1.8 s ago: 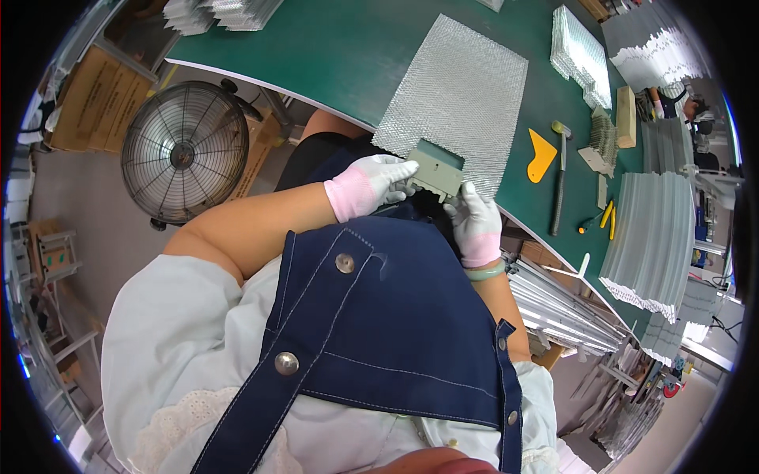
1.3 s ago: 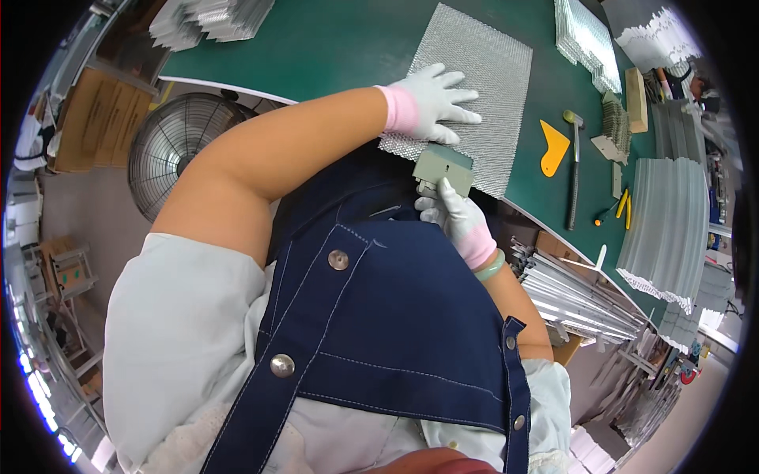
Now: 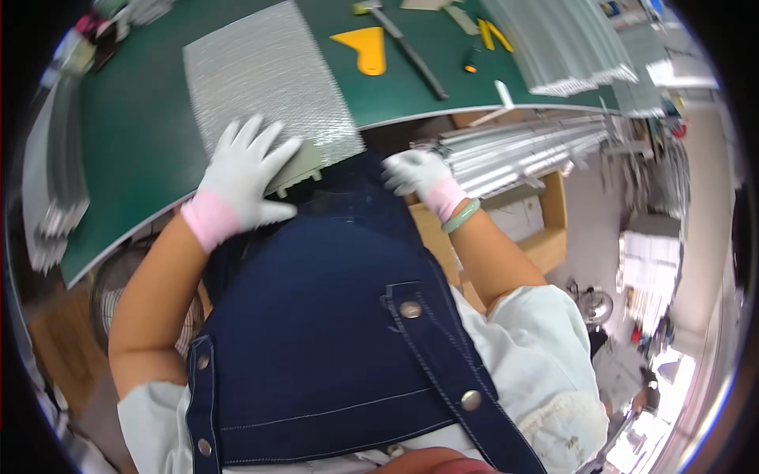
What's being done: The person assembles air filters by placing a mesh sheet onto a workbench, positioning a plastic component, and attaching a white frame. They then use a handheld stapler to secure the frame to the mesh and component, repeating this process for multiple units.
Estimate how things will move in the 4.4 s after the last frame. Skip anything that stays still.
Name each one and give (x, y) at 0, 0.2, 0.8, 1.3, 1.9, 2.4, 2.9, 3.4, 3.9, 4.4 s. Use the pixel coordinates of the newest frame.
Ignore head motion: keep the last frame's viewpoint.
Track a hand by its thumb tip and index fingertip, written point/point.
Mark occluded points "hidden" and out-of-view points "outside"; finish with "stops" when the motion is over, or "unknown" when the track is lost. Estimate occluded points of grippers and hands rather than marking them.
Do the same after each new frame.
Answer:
silver mesh filter sheet: (266, 89) (279, 61) (271, 75) (271, 75) (271, 75) (271, 75) (271, 75) (271, 75) (253, 104) (262, 104)
gray-green plastic latch: (298, 165) (297, 133) (293, 129) (293, 129) (293, 129) (293, 129) (293, 129) (293, 129) (273, 176) (271, 176)
white metal frame strip: hidden hidden (417, 192) (321, 255) (310, 190) (284, 241) (272, 247) (269, 250) (284, 238) (294, 223)
left hand: (278, 199)/(296, 134) (271, 165)/(295, 111) (398, 243)/(408, 143) (103, 88)/(155, 102) (229, 141)/(217, 139) (241, 194)/(244, 201) (223, 215)/(232, 216) (221, 209)/(232, 204) (221, 207)/(227, 191) (218, 190)/(221, 187)
right hand: (388, 161)/(386, 168) (482, 176)/(496, 191) (423, 175)/(413, 196) (555, 152)/(551, 132) (355, 104)/(358, 70) (356, 150)/(372, 122) (345, 161)/(347, 164) (338, 168)/(343, 170) (336, 151)/(334, 151) (331, 141)/(331, 138)

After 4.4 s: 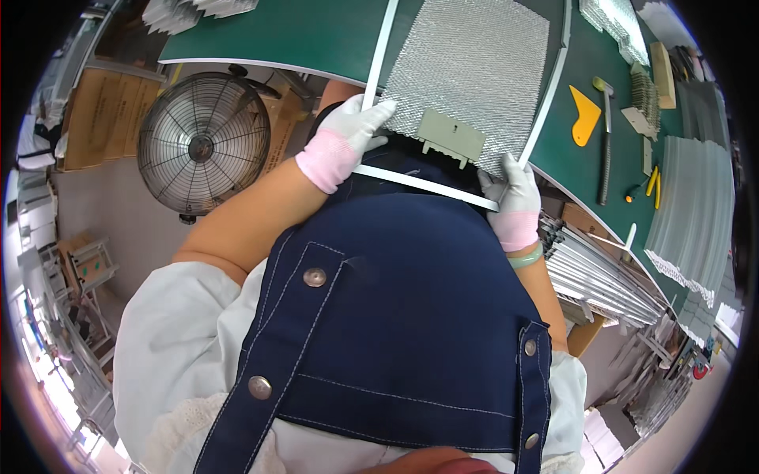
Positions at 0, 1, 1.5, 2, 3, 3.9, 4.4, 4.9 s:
silver mesh filter sheet: (471, 71) (471, 67) (473, 69) (460, 80) (468, 84) (479, 84) (470, 88) (470, 94)
gray-green plastic latch: (451, 135) (451, 139) (450, 139) (446, 149) (447, 153) (453, 150) (450, 156) (450, 163)
white metal frame strip: (427, 186) (426, 181) (430, 178) (431, 173) (431, 171) (440, 167) (439, 174) (436, 180)
left hand: (391, 103)/(387, 102) (390, 114)/(381, 125) (395, 107)/(404, 99) (391, 108)/(402, 96) (402, 102)/(413, 108) (408, 108)/(415, 104) (407, 143)/(416, 127) (403, 150)/(412, 133)
right hand: (510, 152)/(509, 150) (509, 155)/(506, 152) (509, 159)/(505, 148) (509, 156)/(505, 148) (497, 170)/(501, 156) (504, 157)/(497, 150) (500, 159)/(494, 154) (506, 169)/(499, 160)

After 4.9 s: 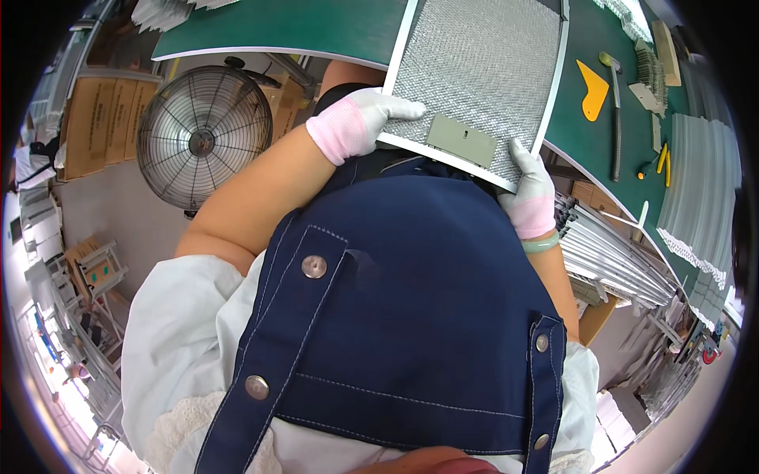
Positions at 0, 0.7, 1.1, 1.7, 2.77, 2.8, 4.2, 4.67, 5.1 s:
silver mesh filter sheet: (477, 71) (483, 74) (507, 43) (540, 18) (605, 57) (597, 52) (459, 147) (492, 114) hidden
gray-green plastic latch: (461, 141) (456, 163) (462, 159) (451, 174) (577, 234) (580, 233) hidden hidden (459, 89)
white metal frame strip: (447, 159) (444, 184) (446, 180) (433, 195) (568, 250) (569, 249) (528, 23) (556, 27) hidden
left hand: (412, 130)/(420, 112) (415, 77)/(422, 83) (432, 17)/(438, 19) outside outside outside (475, 21)/outside (368, 66)/(347, 19) unknown
right hand: (518, 146)/(511, 138) (536, 136)/(521, 128) (558, 134)/(549, 117) (554, 172)/(558, 121) (690, 134)/(668, 134) (690, 133)/(668, 134) (537, 48)/(562, 55) (583, 86)/(587, 101) (650, 79)/(627, 71)

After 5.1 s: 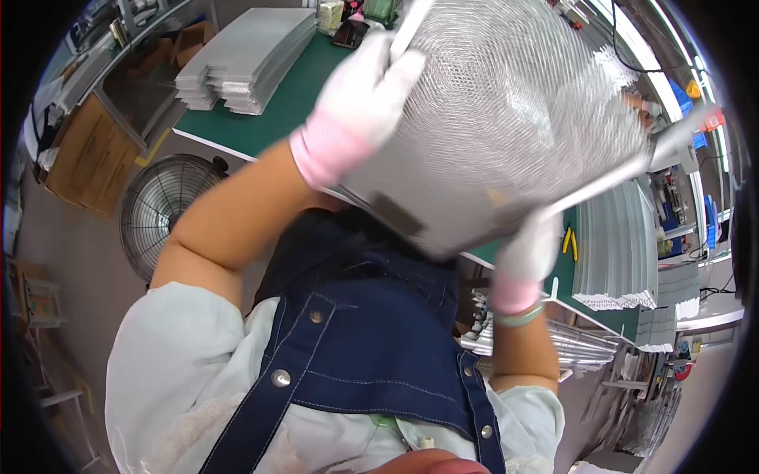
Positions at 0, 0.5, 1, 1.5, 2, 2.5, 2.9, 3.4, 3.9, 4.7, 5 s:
silver mesh filter sheet: (486, 130) (337, 231) (322, 236) (405, 125) (493, 158) (491, 154) (482, 213) (411, 296) (492, 145) (478, 116) (473, 100)
gray-green plastic latch: (397, 214) (369, 210) (340, 205) (312, 201) (415, 187) (406, 175) (409, 192) (411, 205) (415, 194) (414, 177) (428, 157)
white metal frame strip: (569, 201) (318, 284) (245, 279) (466, 199) (560, 206) (607, 221) (613, 299) (492, 308) (534, 199) (537, 152) (505, 160)
left hand: (423, 67)/(408, 73) (401, 182)/(384, 166) (383, 187)/(365, 181) (379, 73)/(376, 78) (456, 130)/(479, 103) (473, 107)/(481, 78) (390, 194)/(406, 173) (372, 198)/(383, 187) (387, 180)/(393, 164) (462, 41)/(460, 42) (460, 38)/(461, 41)
right hand: (513, 187)/(503, 187) (439, 173)/(447, 152) (394, 191)/(405, 190) (481, 231)/(498, 203) (508, 196)/(512, 170) (491, 208)/(506, 171) (456, 232)/(463, 203) (439, 208)/(448, 220) (445, 215)/(448, 198) (446, 213)/(447, 195) (561, 108)/(561, 105)

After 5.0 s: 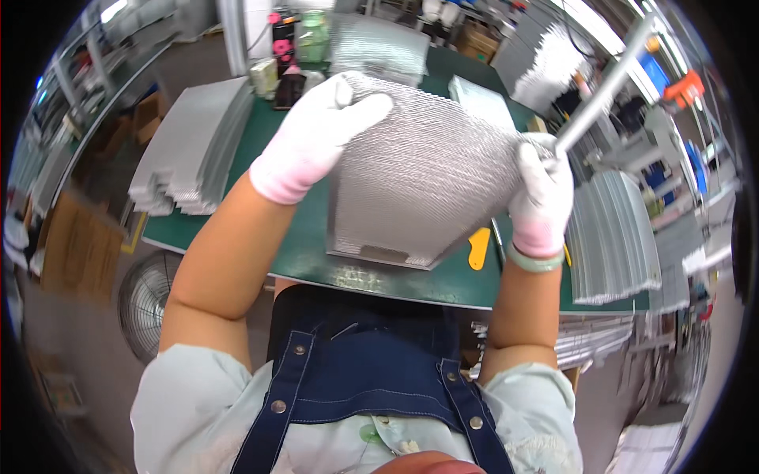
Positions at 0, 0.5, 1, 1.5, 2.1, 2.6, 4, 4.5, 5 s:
silver mesh filter sheet: (421, 172) (424, 170) (420, 172) (435, 238) (443, 261) (446, 257) (432, 272) (436, 274) (528, 243)
gray-green plastic latch: (384, 254) (394, 248) (392, 253) (388, 320) (401, 328) (403, 324) (403, 327) (403, 330) (412, 236)
white metal frame strip: (468, 233) (485, 216) (487, 219) (502, 292) (482, 300) (483, 298) (475, 307) (465, 320) (576, 184)
left hand: (388, 103)/(391, 102) (380, 108)/(388, 99) (386, 108)/(394, 99) (407, 163)/(416, 147) (437, 185)/(429, 161) (438, 186)/(434, 154) (439, 206)/(437, 178) (415, 244)/(404, 207) (537, 205)/(545, 180)
right hand: (525, 146)/(523, 140) (509, 160)/(535, 108) (514, 159)/(515, 119) (528, 228)/(532, 173) (503, 229)/(500, 205) (505, 231)/(503, 208) (465, 209)/(469, 179) (449, 204)/(453, 183) (588, 217)/(589, 194)

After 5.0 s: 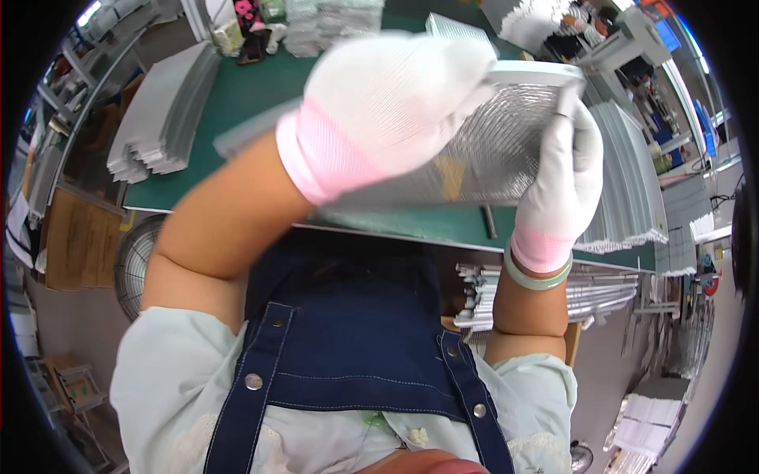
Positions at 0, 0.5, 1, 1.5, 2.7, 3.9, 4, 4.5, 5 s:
silver mesh filter sheet: (474, 148) (388, 98) (400, 98) (397, 97) (371, 119) (380, 99) (380, 97) (376, 90) (368, 92)
gray-green plastic latch: (351, 158) (357, 66) (364, 64) (360, 65) (302, 99) (352, 64) (354, 62) (353, 62) (343, 64)
white metal frame strip: (528, 71) (393, 68) (414, 70) (413, 69) (412, 91) (391, 73) (392, 72) (390, 70) (380, 73)
yellow plastic scraper: (451, 178) hidden hidden hidden (522, 172) hidden hidden hidden hidden
yellow-tipped mallet: (490, 222) (490, 222) (490, 222) hidden hidden (510, 169) (541, 170) (516, 185) (505, 181)
left hand: (474, 96)/(480, 65) (471, 201)/(474, 143) (488, 194)/(480, 141) (489, 190)/(483, 138) (491, 136)/(484, 135) (448, 191)/(445, 167) (449, 186)/(441, 166) (447, 191)/(431, 168) (441, 198)/(423, 172)
right hand: (556, 115)/(556, 92) (448, 199)/(448, 172) (492, 185)/(494, 181) (450, 180)/(447, 170) (520, 162)/(495, 163) (502, 176)/(508, 174) (529, 181)/(532, 170) (536, 196)/(525, 162) (532, 186)/(516, 161)

